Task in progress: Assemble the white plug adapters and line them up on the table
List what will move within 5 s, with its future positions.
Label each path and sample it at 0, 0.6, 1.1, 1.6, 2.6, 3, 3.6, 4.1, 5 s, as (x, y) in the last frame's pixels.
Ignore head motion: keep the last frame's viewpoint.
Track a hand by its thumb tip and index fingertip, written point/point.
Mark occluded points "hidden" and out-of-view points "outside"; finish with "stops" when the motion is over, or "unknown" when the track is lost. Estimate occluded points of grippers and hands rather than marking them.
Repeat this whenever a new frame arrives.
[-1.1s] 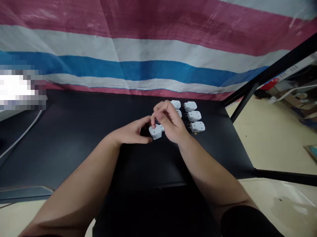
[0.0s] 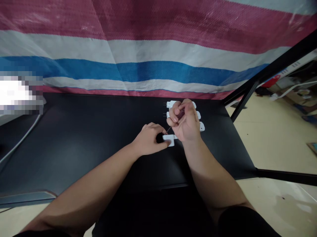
white plug adapter body: (169, 140) (163, 137) (159, 135) (161, 136) (159, 137) (161, 137) (158, 139) (159, 139) (157, 134)
white plug adapter cover: (169, 138) (163, 133) (159, 135) (161, 135) (159, 136) (161, 136) (158, 139) (159, 138) (157, 133)
small red and blue screwdriver: (174, 123) (177, 118) (178, 118) (169, 123) (164, 126) (162, 128) (164, 129) (168, 124) (177, 116)
left hand: (170, 143)/(167, 137) (161, 138)/(163, 134) (157, 140)/(160, 133) (159, 142)/(164, 132) (161, 141)/(164, 134) (161, 143)/(162, 137) (161, 142)/(162, 137) (161, 142)/(163, 136) (156, 140)/(162, 131)
right hand: (188, 100)/(181, 111) (195, 97)/(186, 109) (195, 98)/(185, 110) (177, 110)/(175, 113) (160, 128)/(164, 124) (162, 123)/(156, 129) (167, 120)/(160, 126) (162, 126)/(161, 125) (192, 98)/(177, 113)

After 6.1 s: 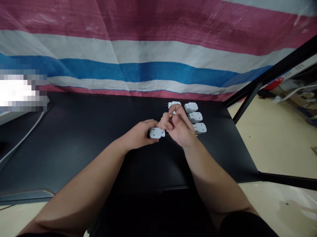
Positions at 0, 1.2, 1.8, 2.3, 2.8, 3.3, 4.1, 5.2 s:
white plug adapter body: (157, 134) (157, 134) (158, 134) (158, 133) (157, 134) (152, 125) (139, 117) (153, 129)
white plug adapter cover: (157, 132) (157, 133) (158, 133) (158, 132) (157, 132) (152, 123) (138, 116) (153, 127)
small red and blue screwdriver: (170, 120) (167, 125) (173, 121) (167, 126) (178, 125) (174, 123) (136, 138) hidden
left hand: (158, 139)/(162, 131) (158, 139)/(162, 131) (158, 140)/(162, 131) (159, 140)/(162, 131) (158, 140)/(163, 132) (153, 132)/(158, 120) (145, 116)/(141, 114) (154, 135)/(156, 123)
right hand: (172, 114)/(170, 114) (171, 112)/(167, 120) (180, 109)/(170, 116) (172, 114)/(170, 119) (183, 103)/(173, 123) (174, 108)/(171, 108) (146, 134)/(147, 131) (155, 135)/(153, 126)

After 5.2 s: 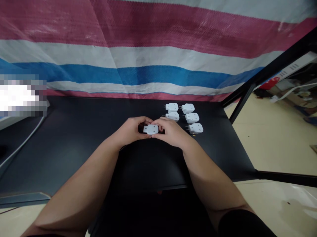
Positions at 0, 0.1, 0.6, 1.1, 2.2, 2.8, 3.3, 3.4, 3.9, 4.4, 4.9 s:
white plug adapter body: (151, 130) (151, 131) (152, 131) (151, 131) (141, 118) (150, 128) (151, 128) (151, 129) (152, 132) (153, 132) (155, 130)
white plug adapter cover: (151, 129) (152, 130) (152, 130) (149, 130) (139, 117) (148, 127) (149, 127) (149, 128) (151, 130) (152, 131) (154, 129)
small red and blue screwdriver: hidden hidden hidden hidden (142, 140) (161, 120) (160, 121) (159, 122) (162, 122) (164, 122) (171, 119)
left hand: (153, 137)/(154, 125) (153, 137)/(154, 125) (153, 138)/(155, 127) (151, 137)/(154, 127) (145, 122)/(145, 111) (153, 132)/(156, 122) (154, 133)/(157, 122) (154, 133)/(158, 122) (156, 136)/(158, 128) (159, 137)/(159, 130) (161, 136)/(161, 126)
right hand: (154, 136)/(151, 128) (154, 136)/(152, 128) (155, 137)/(153, 129) (153, 137)/(151, 128) (146, 139)/(147, 136) (164, 116)/(165, 111) (160, 121)/(162, 117) (159, 122)/(162, 120) (165, 120)/(164, 118) (171, 114)/(164, 119) (183, 108)/(174, 116)

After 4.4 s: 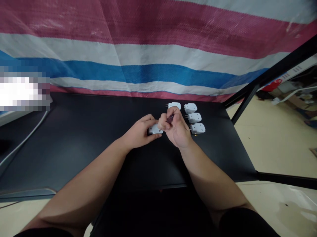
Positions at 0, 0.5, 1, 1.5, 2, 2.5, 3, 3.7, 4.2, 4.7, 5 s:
white plug adapter body: (156, 130) (157, 129) (156, 131) (156, 131) (157, 131) (155, 134) (152, 126) (154, 123) stops
white plug adapter cover: (156, 129) (158, 127) (156, 123) (142, 118) (141, 116) (141, 116) (141, 116) (141, 116) hidden hidden hidden
small red and blue screwdriver: (169, 120) (179, 117) (187, 114) (173, 144) (171, 146) stops
left hand: (161, 135)/(161, 129) (163, 134)/(163, 125) (160, 128)/(159, 122) (144, 122)/(144, 114) (154, 128)/(155, 122) (157, 136)/(161, 128) (157, 131)/(156, 121) (158, 133)/(157, 119) (157, 128)/(155, 116) stops
right hand: (176, 113)/(168, 118) (188, 107)/(177, 115) (205, 95)/(191, 108) (167, 135)/(166, 131) (162, 133)/(159, 128) (160, 135)/(158, 132) (160, 132)/(159, 129) (159, 125)/(159, 123) (162, 121)/(161, 123) (159, 123)/(157, 123) (159, 123)/(159, 124)

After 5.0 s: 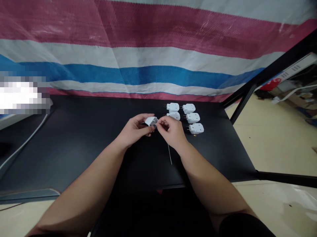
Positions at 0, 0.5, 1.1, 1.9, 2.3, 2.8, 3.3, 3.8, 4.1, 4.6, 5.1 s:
white plug adapter body: (151, 122) (145, 118) (150, 122) (150, 120) (150, 121) (152, 125) (161, 119) (157, 130) (156, 128) (153, 128) (153, 129)
white plug adapter cover: hidden hidden hidden hidden hidden hidden (141, 119) (141, 117) (148, 123) (152, 125) (153, 127)
left hand: (156, 129)/(154, 116) (149, 121)/(147, 111) (155, 128)/(154, 116) (153, 125)/(151, 113) (154, 131)/(154, 116) (154, 133)/(157, 119) (144, 124)/(142, 108) (142, 123)/(142, 114) (151, 131)/(151, 117) (154, 134)/(155, 121) (156, 135)/(158, 123)
right hand: (158, 124)/(158, 125) (155, 131)/(156, 132) (157, 123)/(156, 124) (153, 127)/(159, 124) (156, 123)/(157, 119) (155, 125)/(160, 124) (164, 118)/(162, 114) (159, 138)/(158, 126) (155, 136)/(156, 124) (154, 137)/(155, 124) (154, 129)/(155, 124)

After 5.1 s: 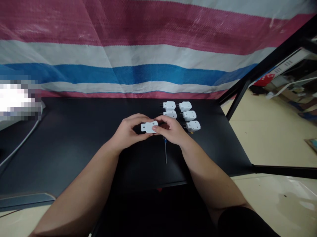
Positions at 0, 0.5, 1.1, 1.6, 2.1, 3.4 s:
white plug adapter body: (150, 128) (174, 135) (174, 139) (175, 130) stops
white plug adapter cover: (150, 126) (174, 134) (174, 139) (175, 128) stops
small red and blue screwdriver: (165, 143) (165, 143) (165, 143) (165, 139) (134, 148) (115, 137)
tiny brass terminal piece: (151, 130) (151, 130) (151, 130) (151, 130) (151, 130) (173, 137)
left hand: (153, 134)/(154, 122) (164, 142)/(160, 127) (173, 144)/(168, 138) (166, 155)/(166, 153) (126, 167)/(130, 167) (112, 154)/(116, 151)
right hand: (151, 128)/(151, 123) (175, 142)/(176, 132) (174, 144)/(175, 137) (176, 132)/(173, 123) (157, 142)/(153, 131) (171, 149)/(172, 136)

